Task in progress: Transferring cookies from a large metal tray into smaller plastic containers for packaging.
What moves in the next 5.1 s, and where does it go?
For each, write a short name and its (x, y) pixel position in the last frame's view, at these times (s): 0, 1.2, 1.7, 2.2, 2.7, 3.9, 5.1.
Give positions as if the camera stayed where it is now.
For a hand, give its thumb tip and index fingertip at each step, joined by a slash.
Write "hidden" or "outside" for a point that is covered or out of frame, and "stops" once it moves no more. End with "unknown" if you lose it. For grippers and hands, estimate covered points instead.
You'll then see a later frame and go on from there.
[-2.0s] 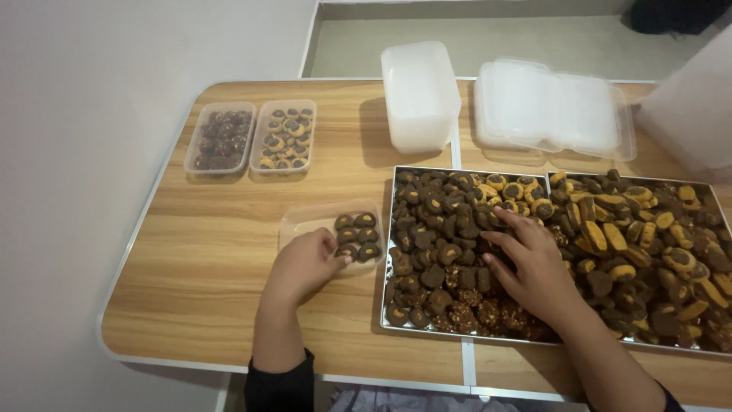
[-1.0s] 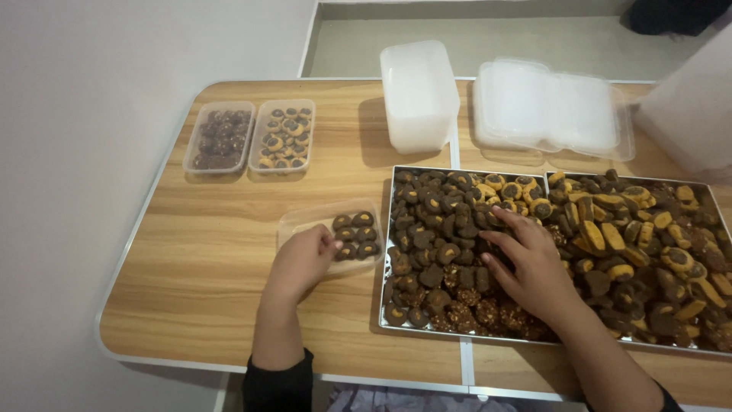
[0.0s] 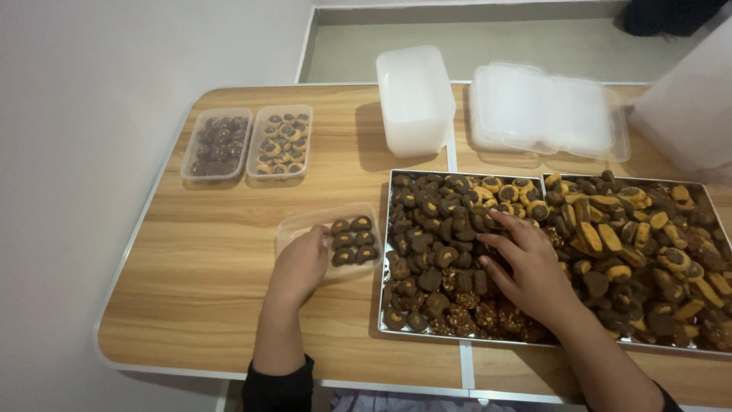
round chocolate cookie with nut topping: hidden hidden hidden hidden hidden (404, 205) (322, 230)
left hand: (322, 243)/(326, 235) (348, 251)/(360, 234) (358, 253)/(371, 236) (370, 253)/(376, 237) (370, 250)/(377, 236) (418, 221)/(412, 195) (312, 228)/(318, 216)

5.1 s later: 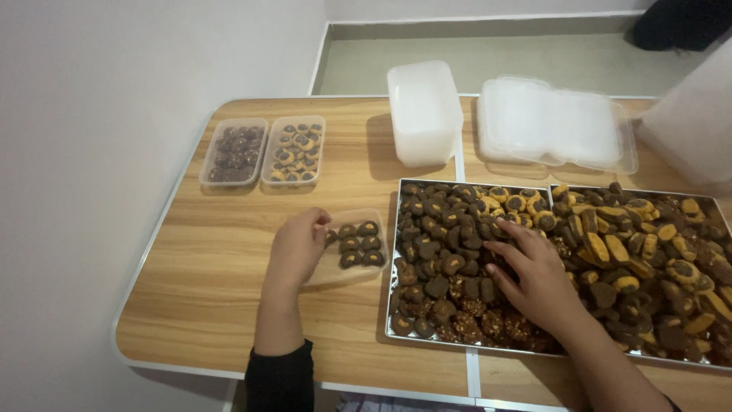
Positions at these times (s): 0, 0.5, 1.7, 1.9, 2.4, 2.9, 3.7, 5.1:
left hand: (321, 234)/(327, 223) (319, 246)/(314, 232) (317, 248)/(320, 240) (316, 246)/(320, 240) (320, 243)/(320, 236) (326, 235)/(316, 232) (405, 250)/(405, 235) (367, 236)/(365, 218)

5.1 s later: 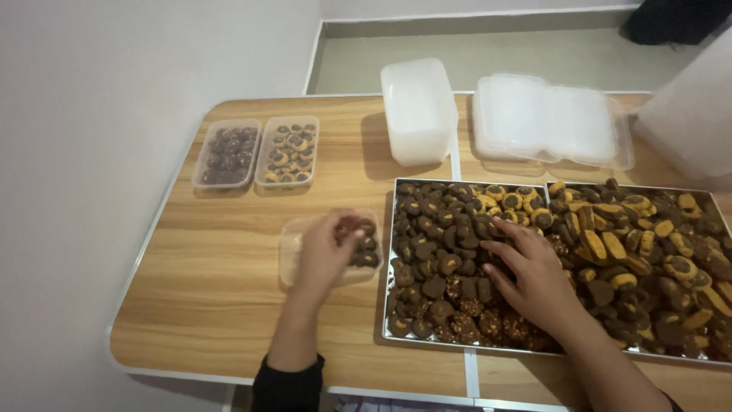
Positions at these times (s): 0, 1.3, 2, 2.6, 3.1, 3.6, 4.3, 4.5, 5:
round chocolate cookie with nut topping: (347, 225) (325, 245) stops
round chocolate cookie with nut topping: hidden hidden hidden hidden hidden (413, 265) (311, 246) (306, 256) (316, 263)
left hand: (364, 237)/(361, 219) (317, 258)/(318, 250) (347, 236)/(347, 230) (421, 261)/(421, 247) (415, 252)/(417, 243) (424, 275)/(423, 259) (333, 252)/(328, 243) (318, 262)/(310, 255) (321, 264)/(314, 264)

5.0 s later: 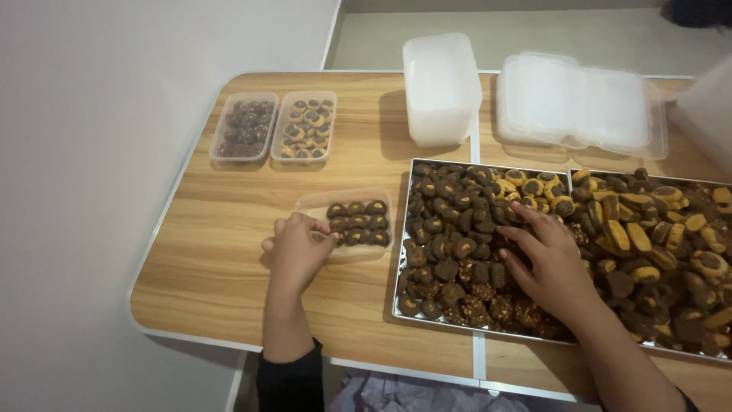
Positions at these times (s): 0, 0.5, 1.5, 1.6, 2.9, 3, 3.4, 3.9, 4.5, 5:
round chocolate cookie with nut topping: hidden hidden hidden hidden hidden hidden hidden (334, 188) (307, 208) (313, 209)
left hand: (336, 241)/(328, 240) (331, 242)/(321, 241) (332, 240)/(322, 233) (323, 233)/(317, 227) (456, 224)/(446, 207) (471, 222)/(461, 197) (478, 228)/(478, 209) (342, 201)/(339, 182) (310, 209)/(316, 202) (312, 206)/(313, 207)

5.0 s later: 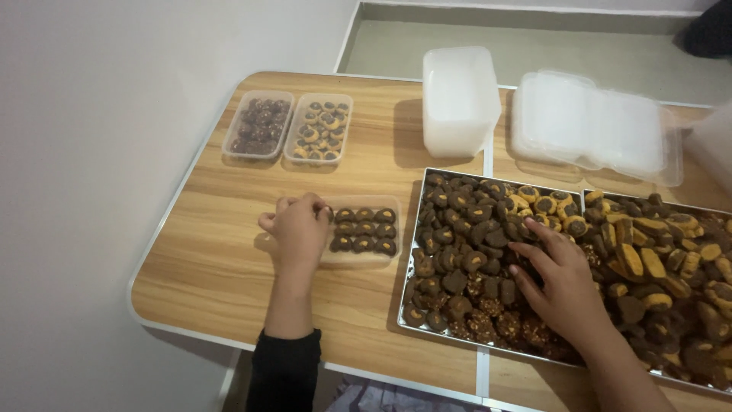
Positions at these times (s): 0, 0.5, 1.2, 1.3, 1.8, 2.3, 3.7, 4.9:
round chocolate cookie with nut topping: hidden hidden hidden hidden hidden hidden (440, 246) (317, 205)
left hand: (324, 211)/(325, 212) (321, 211)/(322, 212) (311, 223)/(316, 212) (309, 224)/(316, 215) (302, 233)/(297, 195) (303, 227)/(304, 199) (450, 256)/(443, 239) (315, 214)/(311, 201)

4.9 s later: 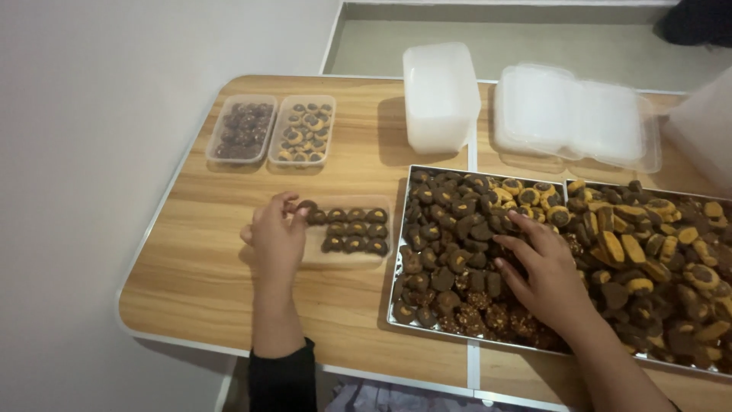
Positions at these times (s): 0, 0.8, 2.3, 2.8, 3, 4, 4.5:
round chocolate cookie with nut topping: (305, 207) (319, 228) stops
left hand: (304, 216)/(299, 203) (316, 233)/(320, 222) (306, 240)/(309, 216) (315, 235)/(310, 213) (328, 238)/(323, 216) (327, 224)/(313, 244) (454, 272)/(448, 253)

